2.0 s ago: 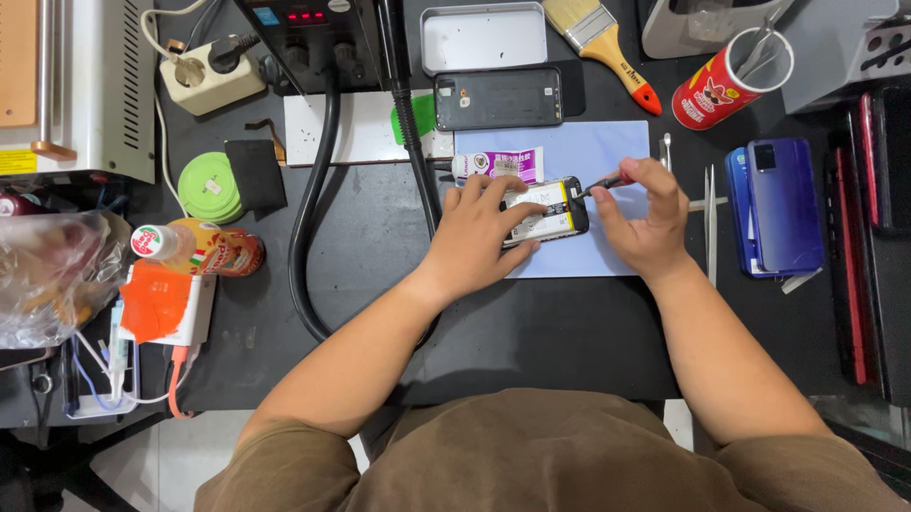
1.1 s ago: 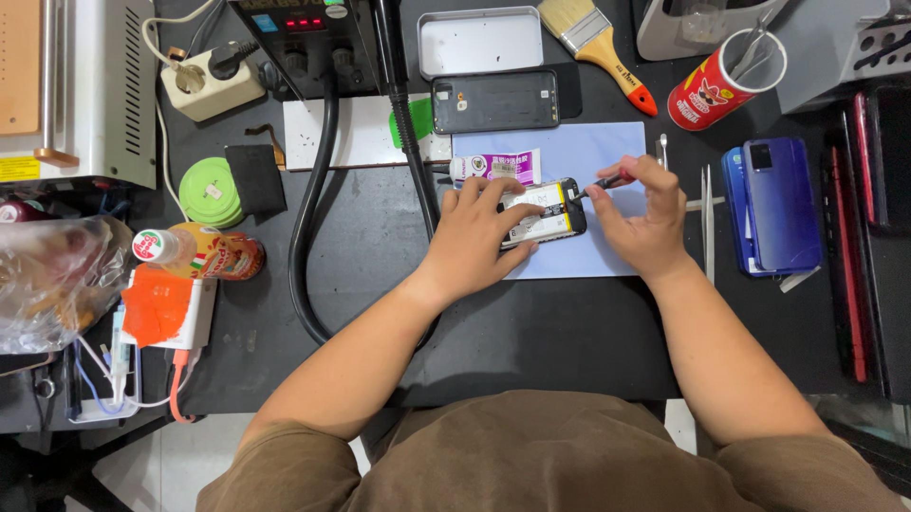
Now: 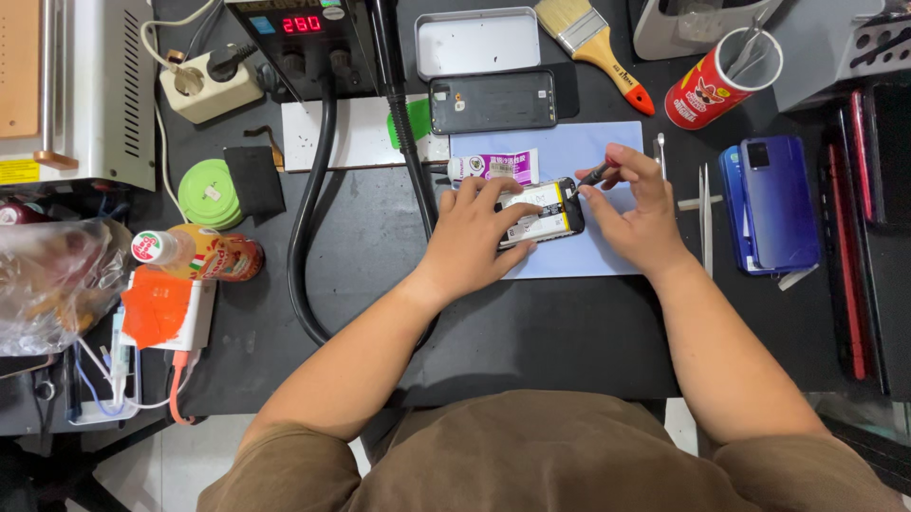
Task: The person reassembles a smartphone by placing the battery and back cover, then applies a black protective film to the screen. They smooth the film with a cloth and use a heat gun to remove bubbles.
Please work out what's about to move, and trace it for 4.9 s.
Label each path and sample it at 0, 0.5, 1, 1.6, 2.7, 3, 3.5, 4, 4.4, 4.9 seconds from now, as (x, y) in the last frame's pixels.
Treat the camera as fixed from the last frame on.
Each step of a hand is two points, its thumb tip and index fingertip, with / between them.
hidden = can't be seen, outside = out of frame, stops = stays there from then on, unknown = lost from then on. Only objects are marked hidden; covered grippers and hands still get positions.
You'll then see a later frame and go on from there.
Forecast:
red-capped precision screwdriver: (595, 175) (611, 174) (595, 182) (591, 193) (590, 204) (591, 204) (590, 209) (612, 192) (628, 168) (615, 178)
left hand: (529, 248)/(536, 213) (529, 249)/(534, 214) (535, 234)/(528, 217) (530, 232)/(526, 223) (527, 230)/(522, 221) (526, 230)/(520, 225) (529, 229)/(522, 224) (538, 242)/(520, 204) (535, 265)/(525, 207) (534, 257)/(521, 202)
right hand: (584, 193)/(609, 151) (598, 184)/(656, 139) (585, 189)/(630, 146) (574, 201)/(623, 163) (568, 214)/(613, 185) (569, 215)/(614, 186) (569, 218)/(615, 191) (586, 197)/(627, 179) (620, 170)/(643, 176) (607, 179)/(624, 173)

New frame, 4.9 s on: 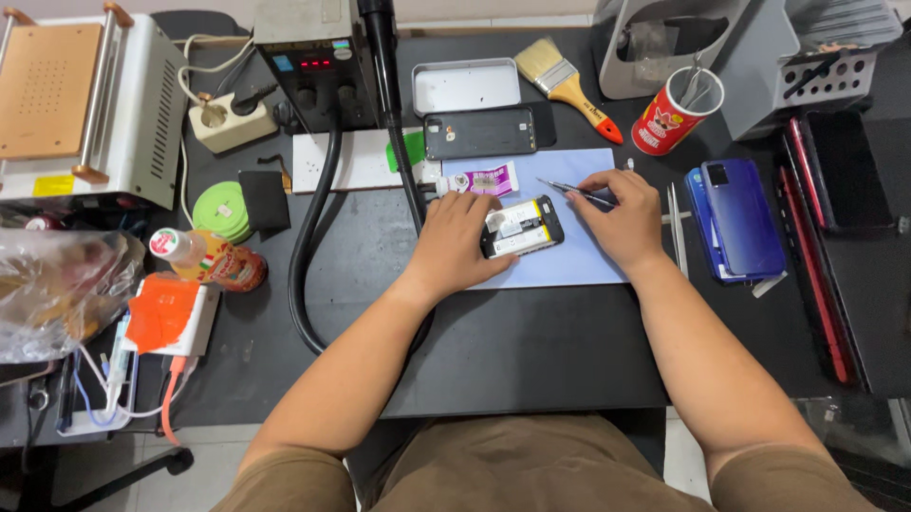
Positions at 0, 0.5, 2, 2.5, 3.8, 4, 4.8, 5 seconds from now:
opened black smartphone: (512, 230) (511, 229) (559, 169) (512, 195) (526, 194) (554, 178) (522, 195) (521, 195)
left hand: (511, 261)/(497, 209) (510, 262)/(497, 205) (469, 187)/(448, 173) (503, 210)/(496, 180) (482, 195)/(493, 177) (479, 185)/(488, 186) (511, 216)/(516, 186) (511, 215)/(516, 189)
right hand: (571, 194)/(585, 188) (566, 199)/(578, 194) (599, 178)/(605, 161) (536, 232)/(552, 196) (515, 246)/(552, 186) (528, 233)/(583, 182) (516, 249)/(528, 186) (517, 249)/(528, 187)

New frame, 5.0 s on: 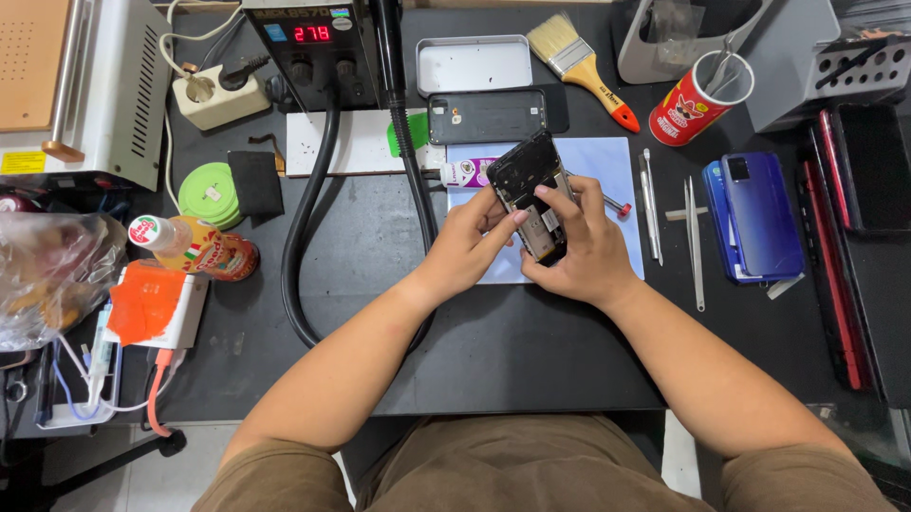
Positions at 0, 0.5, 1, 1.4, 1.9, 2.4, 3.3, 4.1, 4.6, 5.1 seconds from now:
opened black smartphone: (534, 195) (527, 187) (526, 185) (520, 186) (516, 180) (467, 202) (490, 220) (519, 257) (473, 202) (494, 212)
left hand: (522, 217)/(528, 188) (515, 209)/(519, 184) (515, 208)/(516, 184) (507, 197)/(513, 177) (495, 192)/(500, 170) (479, 186)/(490, 185) (477, 211)/(536, 211) (518, 252)/(558, 257) (430, 172)/(513, 177) (506, 207)/(480, 173)
right hand: (527, 252)/(542, 188) (521, 247)/(527, 177) (520, 247)/(525, 176) (513, 253)/(541, 164) (518, 256)/(550, 171) (516, 318)/(532, 236) (547, 271)/(566, 188) (578, 227)/(559, 212) (560, 216)/(556, 202) (517, 291)/(522, 230)

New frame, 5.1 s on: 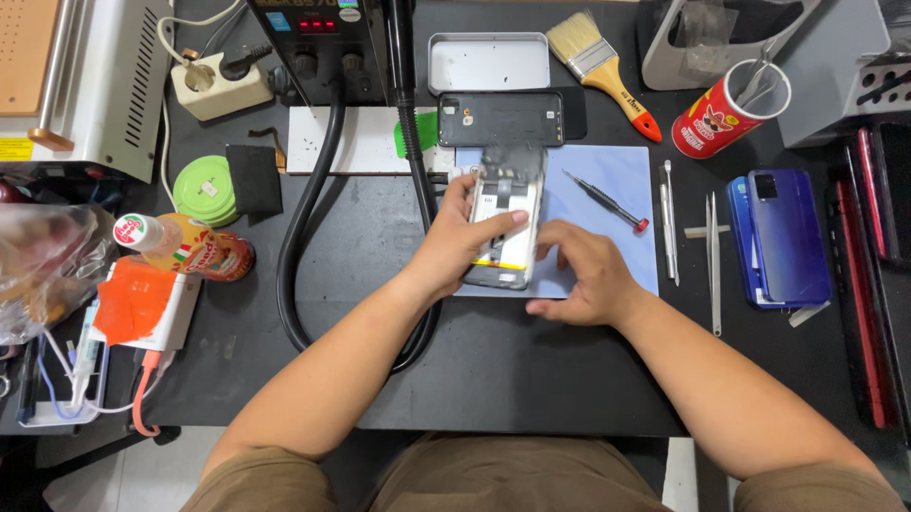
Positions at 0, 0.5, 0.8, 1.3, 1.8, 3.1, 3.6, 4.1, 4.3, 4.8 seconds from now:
opened black smartphone: (505, 218) (498, 177) (467, 150) (476, 153) (480, 157) (494, 152) (476, 142) (495, 162) (514, 177) (530, 199)
black phone back cover: (501, 119) (501, 119) (501, 119) (532, 113) (621, 56) (492, 150) (475, 142) (494, 162) (513, 177) (530, 199)
left hand: (518, 214)/(493, 174) (492, 201)/(487, 145) (466, 178)/(448, 122) (467, 168)/(457, 117) (445, 148)/(463, 120) (451, 142)/(489, 135) (432, 137)/(468, 122) (456, 144)/(492, 145) (479, 158)/(511, 156) (503, 172)/(530, 180)
right hand: (525, 304)/(534, 241) (532, 261)/(543, 214) (555, 221)/(564, 193) (547, 148)/(548, 130) (657, 100)/(659, 98) (518, 202)/(533, 210) (517, 208)/(515, 227) (526, 204)/(514, 221) (541, 194)/(522, 210) (581, 161)/(552, 183)

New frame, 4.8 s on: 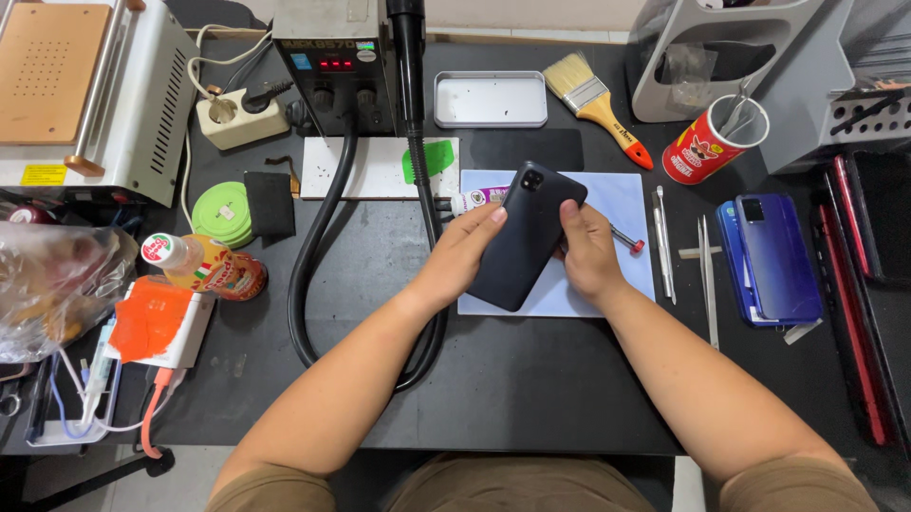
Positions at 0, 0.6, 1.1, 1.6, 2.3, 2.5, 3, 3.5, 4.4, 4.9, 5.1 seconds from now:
opened black smartphone: (525, 236) (522, 249) (522, 261) (503, 204) (557, 162) (560, 165) (559, 172) (479, 221) (498, 229) (513, 215) (512, 206)
black phone back cover: (525, 235) (522, 249) (522, 261) (503, 203) (557, 161) (560, 164) (559, 171) (538, 191) (498, 229) (524, 204) (534, 194)
left hand: (501, 211)/(525, 218) (507, 225)/(521, 235) (514, 237)/(515, 251) (467, 192)/(496, 191) (515, 233)/(530, 215) (512, 227)/(525, 214) (520, 244)/(500, 181) (489, 218)/(508, 176) (460, 210)/(454, 182) (500, 232)/(482, 183) (501, 218)/(490, 186)
right hand: (571, 201)/(545, 221) (582, 191)/(550, 212) (556, 197)/(557, 215) (522, 233)/(509, 235) (568, 197)/(546, 198) (560, 201)/(544, 203) (540, 218)/(545, 206) (529, 235)/(544, 201) (520, 249)/(533, 236) (549, 219)/(559, 209) (531, 220)/(542, 197)

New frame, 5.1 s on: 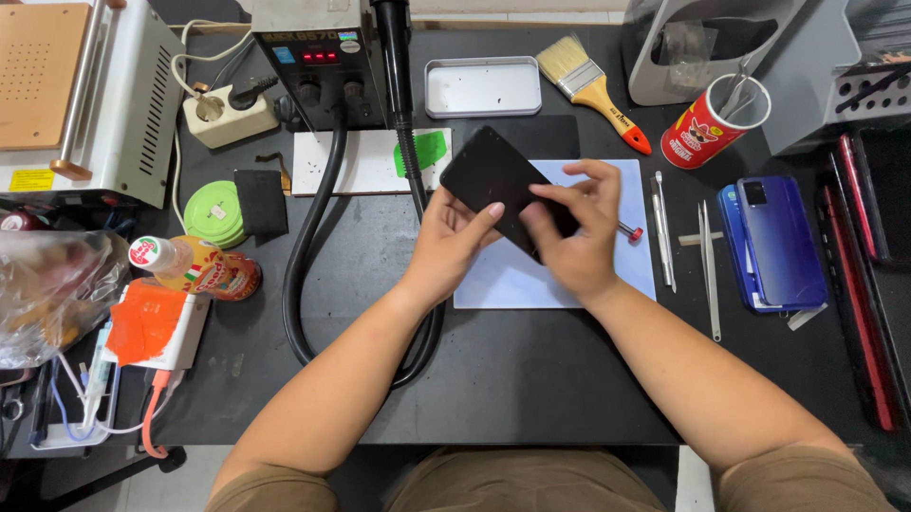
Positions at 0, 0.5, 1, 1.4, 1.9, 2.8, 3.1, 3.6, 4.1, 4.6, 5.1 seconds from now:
opened black smartphone: (508, 195) (555, 156) (498, 207) (488, 216) (603, 218) (823, 237) (828, 231) (829, 241) stops
black phone back cover: (530, 181) (555, 155) (498, 207) hidden hidden hidden hidden hidden hidden hidden hidden
black smartphone: (884, 195) (884, 195) (884, 195) (884, 195) (884, 195) (884, 195) (884, 195) (884, 195) (910, 186) outside (624, 223)
left hand: (498, 208)/(486, 174) (497, 216)/(473, 177) (480, 209)/(483, 163) (467, 200)/(476, 156) (564, 223)/(582, 225) (780, 226)/(776, 175) (785, 230)/(789, 177) (799, 239)/(830, 168) (750, 243)/(776, 185) (706, 254)/(728, 205) (663, 201)/(657, 183)
right hand: (529, 208)/(539, 185) (576, 183)/(553, 187) (525, 230)/(518, 200) (498, 271)/(501, 203) (592, 285)/(624, 217) (798, 280)/(848, 243) (796, 277)/(842, 241) (806, 260)/(859, 229) outside outside (668, 292)/(690, 262)

